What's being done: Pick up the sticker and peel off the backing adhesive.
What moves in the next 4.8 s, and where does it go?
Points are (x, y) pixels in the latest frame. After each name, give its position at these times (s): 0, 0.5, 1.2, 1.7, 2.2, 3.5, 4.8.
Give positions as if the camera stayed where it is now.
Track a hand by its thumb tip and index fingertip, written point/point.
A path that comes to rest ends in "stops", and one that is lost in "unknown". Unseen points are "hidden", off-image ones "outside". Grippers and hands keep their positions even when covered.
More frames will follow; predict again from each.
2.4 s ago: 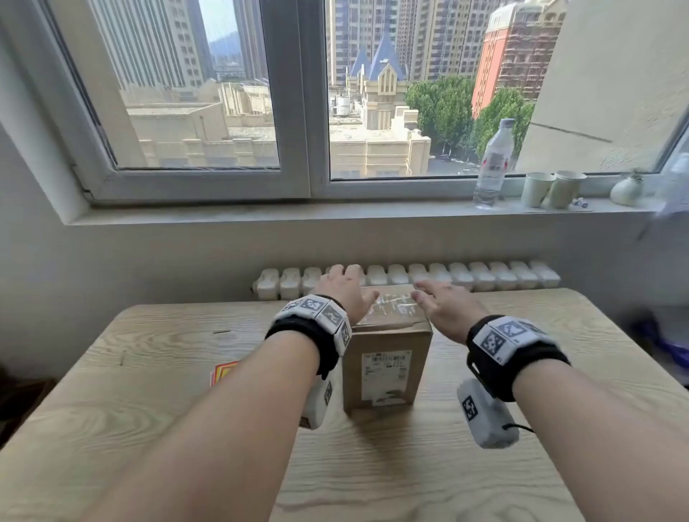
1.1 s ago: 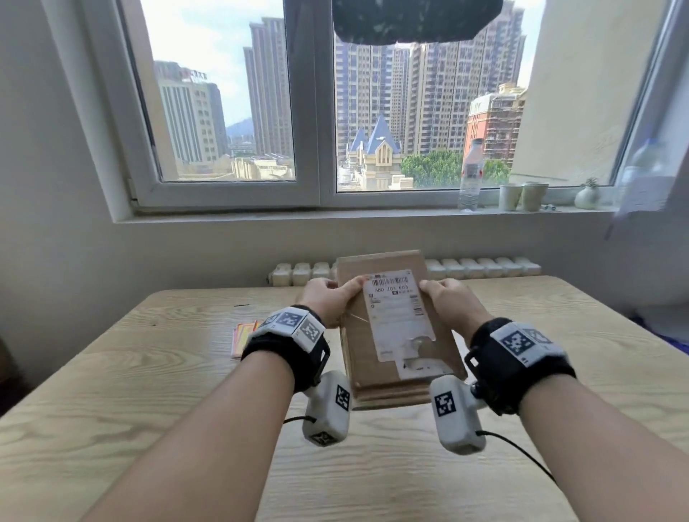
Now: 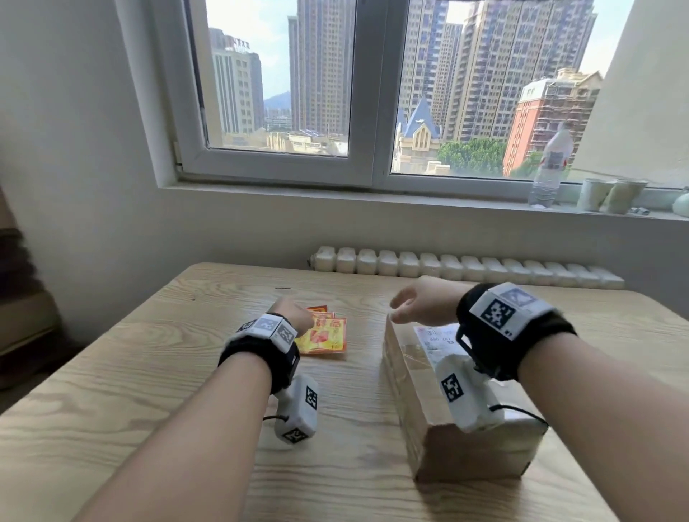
brown cardboard box: (452, 404) (452, 404) (452, 404) (452, 404) (452, 404) (452, 404) (456, 362)
yellow and red fragile sticker: (323, 336) (335, 332) (428, 275) (433, 318) (449, 324) (433, 293) (514, 278)
white sticker backing paper: hidden hidden hidden hidden hidden (436, 298) (277, 357)
left hand: (309, 322)/(312, 327) (308, 328)/(320, 326) (383, 299)/(387, 307) (419, 308)/(429, 313) (442, 312)/(452, 313) (399, 290)/(399, 286) (413, 302)/(410, 312)
right hand: (390, 313)/(392, 306) (391, 337)/(385, 317) (447, 295)/(445, 289) (429, 304)/(428, 300) (454, 307)/(452, 309) (465, 285)/(449, 303) (554, 264)/(491, 289)

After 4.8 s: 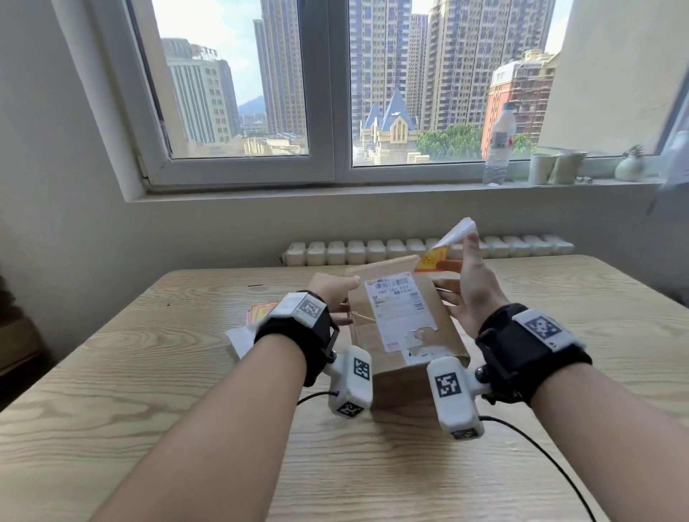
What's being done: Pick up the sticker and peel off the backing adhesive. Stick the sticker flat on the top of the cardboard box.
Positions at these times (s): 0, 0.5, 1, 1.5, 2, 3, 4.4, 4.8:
brown cardboard box: (403, 328) (388, 316) (395, 332) stops
yellow and red fragile sticker: (444, 248) (452, 228) (419, 226) (402, 229) (398, 227) (391, 256) (386, 263) (390, 265)
left hand: (361, 280)/(361, 290) (349, 254)/(343, 249) (393, 180)/(390, 224) (379, 221)/(376, 221) (362, 240)/(359, 227) (376, 269)/(370, 252) (385, 256)/(340, 251) (368, 253)/(364, 227)
right hand: (471, 230)/(428, 260) (475, 223)/(435, 251) (431, 202)/(420, 246) (402, 236)/(428, 206) (422, 235)/(427, 222) (410, 268)/(416, 257) (403, 253)/(432, 254) (409, 260)/(402, 231)

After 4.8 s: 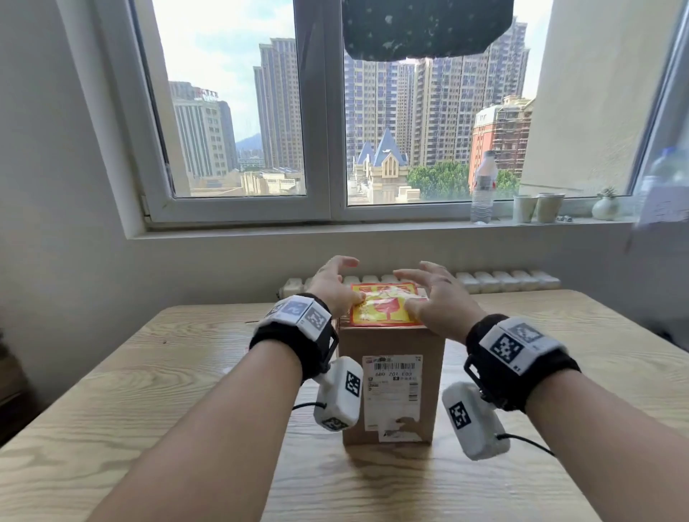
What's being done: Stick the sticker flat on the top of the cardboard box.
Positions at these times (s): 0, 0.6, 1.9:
brown cardboard box: (392, 371) (390, 370) (383, 320)
yellow and red fragile sticker: (385, 306) (381, 308) (381, 273)
left hand: (364, 294)/(361, 269) (363, 292)/(367, 290) (354, 267)/(349, 277)
right hand: (403, 301)/(396, 273) (392, 296)/(395, 287) (407, 269)/(411, 272)

